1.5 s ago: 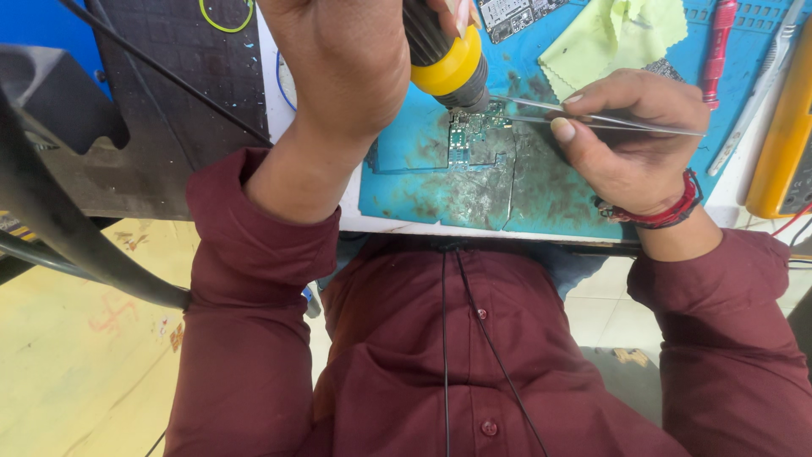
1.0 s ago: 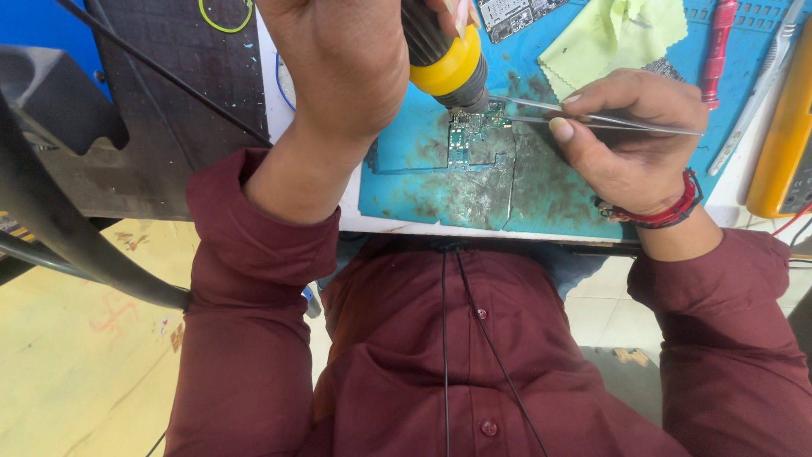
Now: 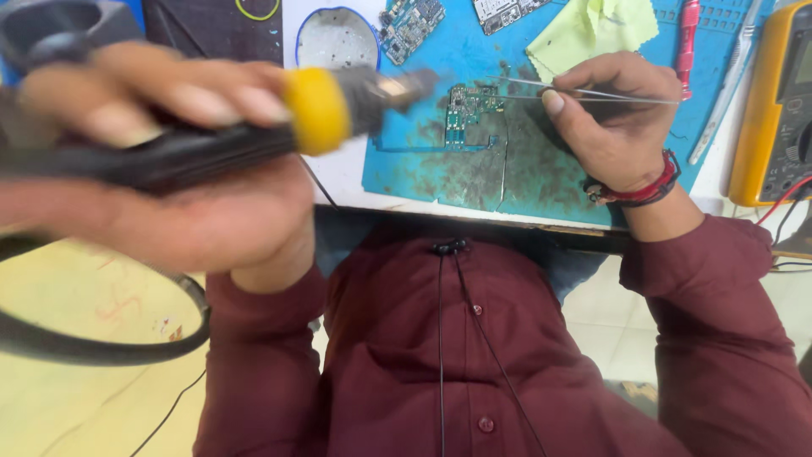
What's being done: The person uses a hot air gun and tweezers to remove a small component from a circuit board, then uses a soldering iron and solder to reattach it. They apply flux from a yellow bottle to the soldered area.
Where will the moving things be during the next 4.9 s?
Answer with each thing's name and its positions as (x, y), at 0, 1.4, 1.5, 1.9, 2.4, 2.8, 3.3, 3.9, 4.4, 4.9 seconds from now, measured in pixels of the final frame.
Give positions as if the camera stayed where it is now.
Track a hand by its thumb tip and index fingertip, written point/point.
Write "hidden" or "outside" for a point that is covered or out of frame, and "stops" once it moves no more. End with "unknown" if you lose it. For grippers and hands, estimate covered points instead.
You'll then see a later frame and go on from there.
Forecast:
black and yellow hot air gun: (298, 114) (64, 52) stops
metal tweezers: (591, 94) (593, 68) (595, 69) (606, 69) (610, 71) (613, 66) (620, 46) (522, 179) (514, 176) (515, 175)
round blue-rimmed container: (337, 44) (337, 44) (337, 44) (337, 44) (337, 44) (337, 44) (324, 44) (420, 141) (426, 147) (427, 147)
left hand: (36, 200)/(145, 118) (466, 146)/(436, 96) (472, 147)/(430, 94) (466, 141)/(445, 82) (474, 156)/(448, 95) (430, 128)/(389, 69) (363, 76)/(275, 17) (442, 159)/(382, 111) (449, 164)/(390, 124) (451, 164)/(392, 124)
right hand: (553, 94)/(566, 89) (564, 68)/(574, 64) (569, 70)/(579, 64) (578, 67)/(589, 57) (582, 66)/(596, 55) (585, 59)/(599, 48) (594, 46)/(612, 24) (504, 177)/(516, 164) (495, 170)/(506, 157) (497, 172)/(508, 159)

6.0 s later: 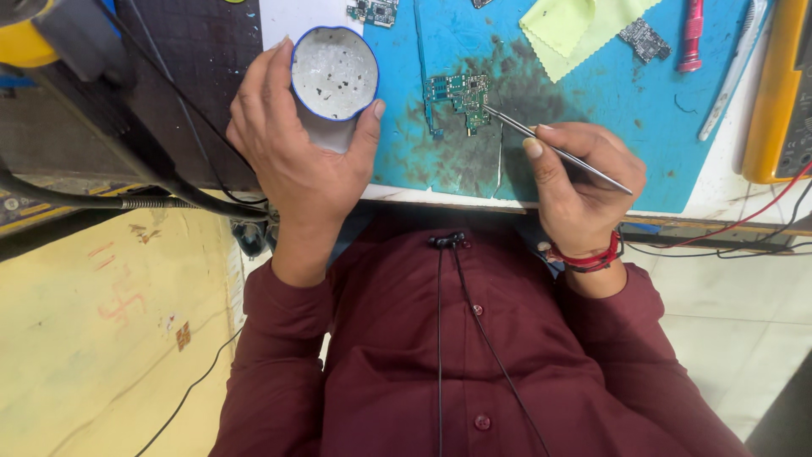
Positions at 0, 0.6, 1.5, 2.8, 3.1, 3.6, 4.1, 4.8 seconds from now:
metal tweezers: (558, 150) (556, 152) (561, 142) (445, 55) (465, 111) (531, 123) (568, 117) (493, 118)
green circuit board with long thin arm: (455, 95) (455, 95) (455, 95) hidden (495, 87) (507, 106) (476, 104) (476, 104)
round blue-rimmed container: (334, 75) (336, 69) (336, 65) (325, 64) (324, 72) (405, 53) (420, 19) (420, 19)
left hand: (379, 108)/(287, 52) (377, 104)/(287, 48) (378, 102)/(299, 43) (371, 90)/(280, 36) (371, 100)/(280, 47) (432, 93)/(372, 7) (370, 139)/(318, 102) (167, 135)/(140, 134)
right hand: (531, 140)/(543, 130) (531, 144)/(543, 132) (537, 138)/(553, 124) (430, 86)/(425, 60) (466, 152)/(453, 131) (502, 146)/(503, 127) (507, 146)/(544, 108) (492, 147)/(473, 126)

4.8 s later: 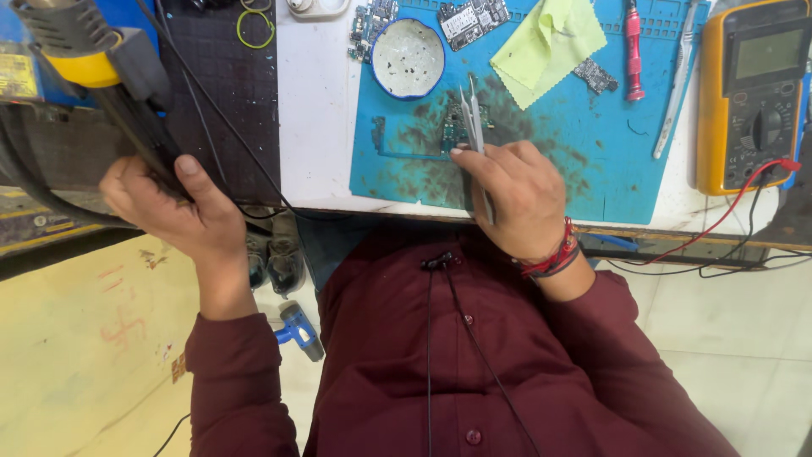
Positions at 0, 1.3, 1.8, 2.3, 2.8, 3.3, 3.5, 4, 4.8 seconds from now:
black and yellow hot air gun: (86, 69) (479, 134) (363, 101) (427, 70) (399, 60) (405, 61) (412, 64) stops
metal tweezers: (477, 146) (459, 162) (581, 171) (563, 175) (559, 174) stops
left hand: (186, 161)/(161, 162) (426, 236)/(404, 187) (293, 186)/(278, 144) outside/(434, 31) outside/(375, 34) outside/(381, 38) outside/(394, 39) outside/(399, 41) outside/(394, 39)
right hand: (479, 172)/(459, 152) (434, 176)/(428, 154) (582, 231)/(602, 142) (553, 174)/(559, 161) (547, 171)/(553, 166) (549, 171)/(556, 167) (549, 170)/(556, 167) (545, 168)/(553, 165) (542, 171)/(550, 166)

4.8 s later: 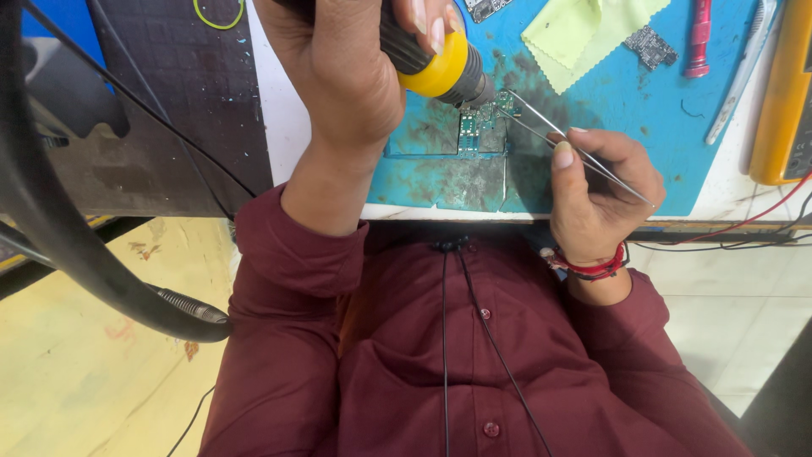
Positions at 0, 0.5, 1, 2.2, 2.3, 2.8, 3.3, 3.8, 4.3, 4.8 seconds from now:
left hand: outside/(400, 12) outside/(401, 12) outside/(399, 6) outside/(415, 17) outside/(415, 15) outside/(413, 19) outside/(414, 22) outside/(413, 19) outside/(412, 16) outside/(405, 10)

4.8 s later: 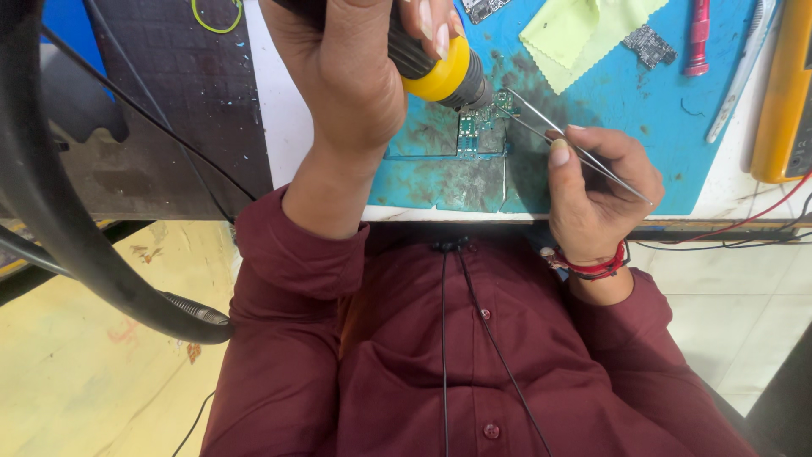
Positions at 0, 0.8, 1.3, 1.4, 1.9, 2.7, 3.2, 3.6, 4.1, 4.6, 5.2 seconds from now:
black and yellow hot air gun: (434, 66) (420, 65) (412, 72) (414, 72) (415, 73) stops
metal tweezers: (579, 151) (551, 155) (539, 155) (539, 155) (539, 155) (540, 155) (538, 155) (538, 156) (539, 155) (539, 156) (547, 153)
left hand: outside/(403, 12) outside/(382, 19) outside/(374, 12) outside/(374, 11) outside/(381, 16) outside outside outside/(380, 5) outside outside outside/(389, 20)
right hand: (561, 143)/(571, 137) (536, 154)/(551, 141) (521, 158)/(539, 138) (520, 157)/(539, 137) (519, 158)/(538, 139) (521, 157)/(537, 138) (521, 157)/(538, 138) (519, 157)/(538, 137) (521, 157)/(538, 138) (520, 158)/(538, 139) (529, 153)/(547, 137)

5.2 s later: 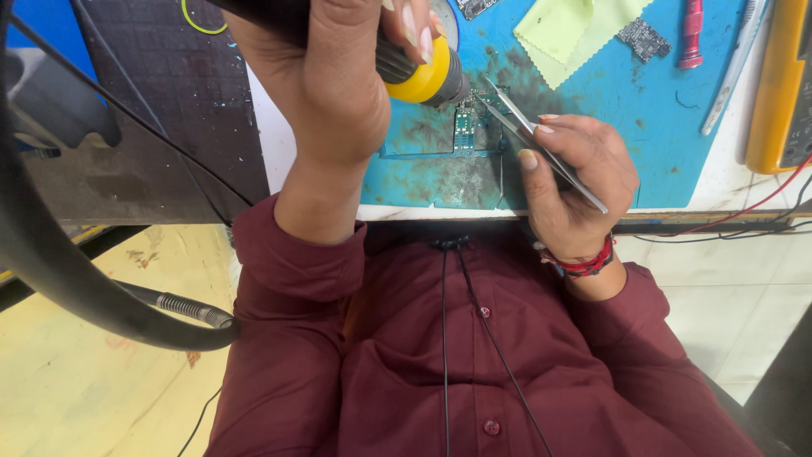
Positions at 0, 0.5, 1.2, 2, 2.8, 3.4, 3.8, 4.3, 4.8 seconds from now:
black and yellow hot air gun: (416, 70) (416, 68) (401, 101) outside outside stops
metal tweezers: (543, 149) (543, 148) (557, 144) (551, 125) (567, 134) (583, 128) (691, 142) (657, 163) (643, 150)
green circuit board with long thin arm: (473, 119) (473, 119) (473, 119) (473, 119) (473, 119) (473, 119) (473, 119) (473, 119) (467, 102)
round blue-rimmed container: (444, 23) (444, 23) (444, 23) (444, 23) (444, 23) (403, 31) (562, 93) (635, 55) (635, 55)
left hand: outside/(382, 17) outside/(380, 11) (255, 33)/(322, 73) outside (293, 150)/(288, 145) (427, 61)/outside (570, 120)/(581, 4) (451, 158)/(448, 118) (369, 90)/(379, 65)
right hand: (525, 149)/(543, 132) (526, 150)/(544, 134) (543, 142)/(557, 126) (539, 122)/(550, 108) (559, 136)/(570, 120) (585, 135)/(598, 116) (705, 176)/(719, 122) (651, 179)/(677, 143) (631, 177)/(658, 144)

